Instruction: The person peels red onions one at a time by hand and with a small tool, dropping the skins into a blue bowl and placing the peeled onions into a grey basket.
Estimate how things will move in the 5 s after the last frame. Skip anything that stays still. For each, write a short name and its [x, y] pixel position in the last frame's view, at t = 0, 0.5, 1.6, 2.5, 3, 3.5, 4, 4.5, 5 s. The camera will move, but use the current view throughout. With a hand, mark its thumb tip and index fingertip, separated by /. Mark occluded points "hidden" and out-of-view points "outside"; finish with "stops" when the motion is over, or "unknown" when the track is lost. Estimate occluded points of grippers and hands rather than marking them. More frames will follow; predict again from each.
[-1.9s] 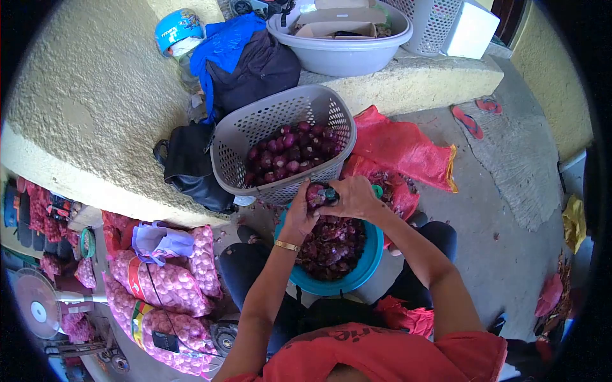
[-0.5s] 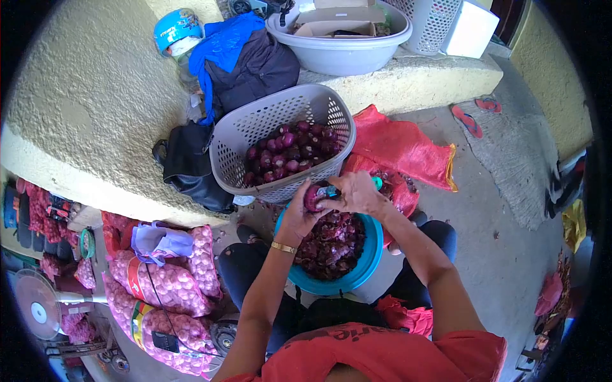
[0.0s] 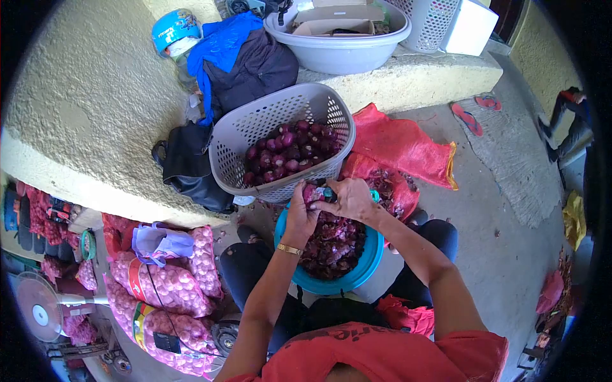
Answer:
left hand: [300, 181]/[309, 182] [304, 175]/[315, 178] [293, 181]/[303, 180] [297, 174]/[312, 177] [295, 184]/[304, 185] [301, 180]/[314, 181] [291, 182]/[303, 181] [289, 182]/[302, 182] [286, 186]/[301, 184]
right hand: [316, 209]/[334, 190] [319, 211]/[337, 192] [312, 205]/[326, 192] [319, 205]/[326, 189] [313, 206]/[323, 194] [318, 209]/[329, 189] [310, 204]/[321, 196] stops

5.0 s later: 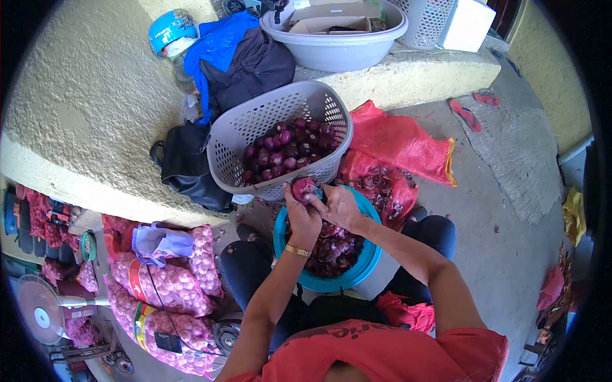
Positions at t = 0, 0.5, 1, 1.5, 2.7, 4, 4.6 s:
small knife with green handle: [319, 194] [324, 192] [320, 194] [331, 206] [342, 194] [344, 225] [388, 194]
large red onion: [304, 190] [307, 189] [305, 187] [295, 189] [301, 192] [284, 137] [284, 137]
left hand: [283, 183]/[299, 181] [291, 174]/[305, 175] [284, 175]/[304, 172] [278, 179]/[292, 176] [314, 200]/[287, 166] [297, 153]/[301, 147] [351, 178]/[358, 175]
right hand: [306, 200]/[322, 197] [311, 203]/[329, 186] [305, 200]/[322, 198] [328, 216]/[333, 200] [339, 210]/[341, 198] [344, 235]/[349, 222] [384, 198]/[386, 192]

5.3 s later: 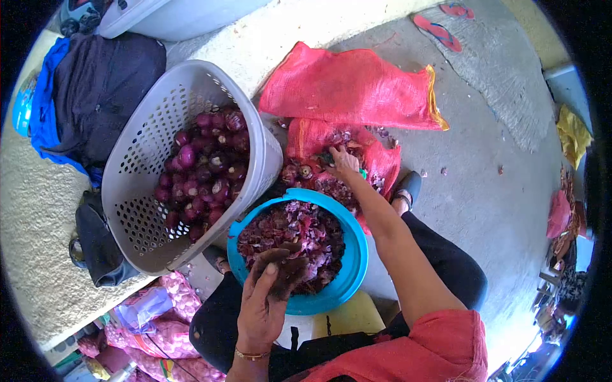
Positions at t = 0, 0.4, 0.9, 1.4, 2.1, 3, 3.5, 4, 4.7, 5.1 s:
small knife with green handle: [333, 159] [349, 154] [312, 262] [310, 291] [351, 178] [349, 167] [354, 202] [370, 208] [272, 337] [259, 328]
red onion with rough skin: hidden hidden [280, 266] [258, 293] [326, 163] [300, 158] stops
small red onion: hidden hidden hidden hidden hidden hidden hidden hidden [215, 334] [191, 328]
left hand: [270, 267]/[283, 250] [269, 279]/[281, 260] [275, 309]/[240, 271] [271, 309]/[237, 288] [301, 319]/[279, 281] [322, 308]/[319, 269] [337, 296]/[337, 260] [297, 305]/[284, 277] [232, 350]/[196, 337] [194, 342]/[180, 311]
right hand: [327, 169]/[332, 149] [335, 162]/[347, 150] [286, 261]/[289, 265] [276, 277]/[281, 277] [334, 155]/[333, 163] [344, 175]/[349, 170] [344, 212]/[360, 205] [350, 189]/[353, 190] [221, 324]/[238, 323] [204, 325]/[223, 305]

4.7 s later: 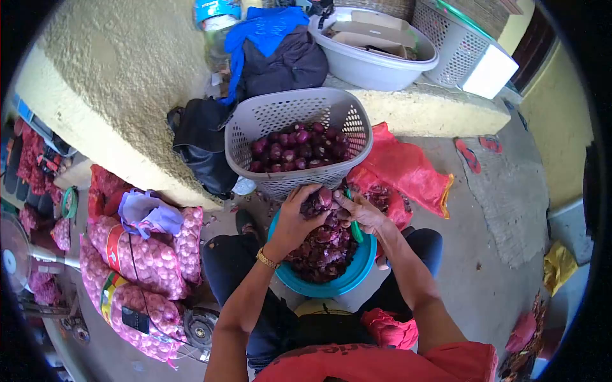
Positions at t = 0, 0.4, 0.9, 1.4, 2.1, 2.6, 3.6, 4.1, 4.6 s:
small knife with green handle: [353, 216] [350, 206] [344, 199] stops
small red onion: [321, 199] [309, 187] [309, 190] [327, 193] [332, 201] [330, 200] [333, 192] stops
left hand: [325, 213]/[320, 186] [308, 193]/[307, 177] [296, 175]/[313, 183] [315, 174]/[338, 184] [328, 184]/[334, 204] [323, 185]/[328, 200] [315, 179]/[328, 187] [322, 180]/[331, 182] [320, 177]/[332, 182]
right hand: [335, 190]/[332, 205] [328, 184]/[326, 194] [332, 186]/[327, 181] [330, 207]/[342, 187] [336, 213]/[352, 196] [331, 209]/[347, 201] [335, 200]/[346, 203] [328, 207]/[346, 197] [332, 202]/[344, 199]

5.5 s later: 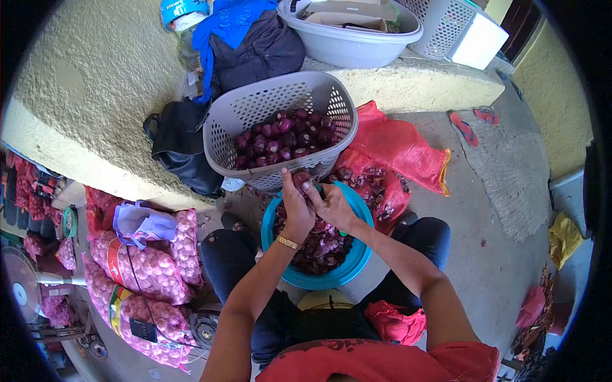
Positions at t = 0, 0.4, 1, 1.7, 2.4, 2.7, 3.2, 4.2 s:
small knife with green handle: [319, 191] [324, 184] [322, 200] [324, 194] [318, 188] [315, 193] [320, 191] [332, 218]
small red onion: [302, 180] [305, 174] [298, 178] [299, 175] [301, 185] [301, 197] [301, 194] [284, 170]
left hand: [280, 171]/[301, 171] [282, 165]/[308, 165] [282, 173]/[301, 176] [296, 173]/[301, 164] [286, 168]/[303, 174] [294, 171]/[310, 180] [301, 185]/[312, 206] [278, 164]/[282, 161]
right hand: [304, 187]/[313, 199] [309, 179]/[318, 195] [303, 180]/[307, 206] [307, 175]/[312, 202] [302, 198]/[313, 188] [306, 204]/[317, 190] [306, 206]/[315, 196] [326, 228]/[333, 213]

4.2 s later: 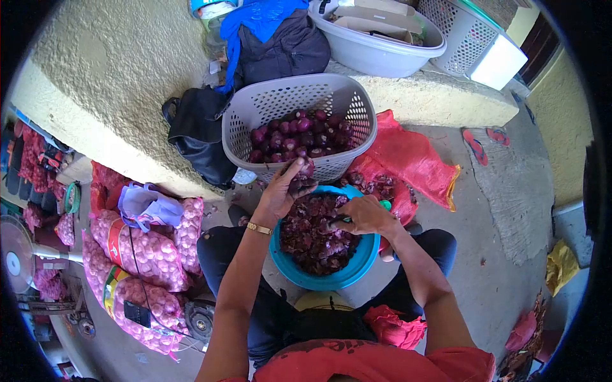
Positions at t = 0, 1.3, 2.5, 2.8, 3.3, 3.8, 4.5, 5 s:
small knife with green handle: [344, 220] [347, 171] [346, 179] [346, 180] [346, 177] [344, 178] [342, 177] [333, 181]
small red onion: [304, 168] [325, 180] [322, 186] [319, 185] [320, 188] [321, 189] [314, 182] [310, 175]
left hand: [299, 161]/[302, 159] [322, 175]/[323, 165] [324, 183]/[327, 170] [329, 196]/[322, 171] [330, 198]/[320, 172] [330, 198]/[314, 178] [323, 190]/[310, 172] [319, 184]/[303, 163]
right hand: [338, 229]/[345, 216] [337, 172]/[339, 168] [335, 183]/[334, 178] [333, 186]/[332, 183] [334, 183]/[336, 181] [333, 183]/[337, 181] [332, 180]/[338, 181] [337, 186]/[341, 185]

